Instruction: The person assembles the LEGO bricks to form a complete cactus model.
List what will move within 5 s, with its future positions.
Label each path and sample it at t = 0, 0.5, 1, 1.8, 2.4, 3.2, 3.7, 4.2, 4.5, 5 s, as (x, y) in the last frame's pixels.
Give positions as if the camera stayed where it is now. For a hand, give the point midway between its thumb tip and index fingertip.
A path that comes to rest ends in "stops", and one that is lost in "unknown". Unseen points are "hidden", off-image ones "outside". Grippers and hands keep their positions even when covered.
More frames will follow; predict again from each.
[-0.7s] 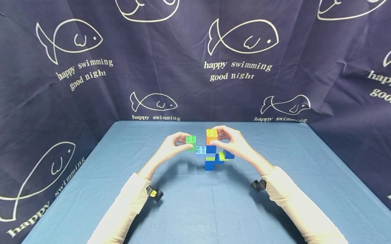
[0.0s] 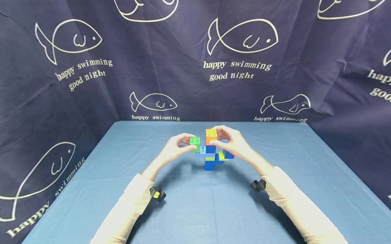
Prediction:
right hand: (215, 138) (214, 137) (214, 137) (214, 137) (214, 138) (214, 137) (214, 137) (220, 138) (225, 143) (229, 147)

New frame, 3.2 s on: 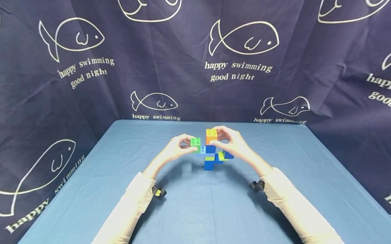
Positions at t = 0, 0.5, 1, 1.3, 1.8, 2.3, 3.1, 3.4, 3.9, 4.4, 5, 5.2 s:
left hand: (200, 145) (200, 145) (199, 140) (199, 139) (199, 137) (199, 139) (201, 140) (201, 140) (199, 141) (198, 143) stops
right hand: (215, 137) (214, 137) (220, 138) (225, 143) (229, 147) (228, 148) (229, 147) (228, 147) (226, 147) (225, 150) stops

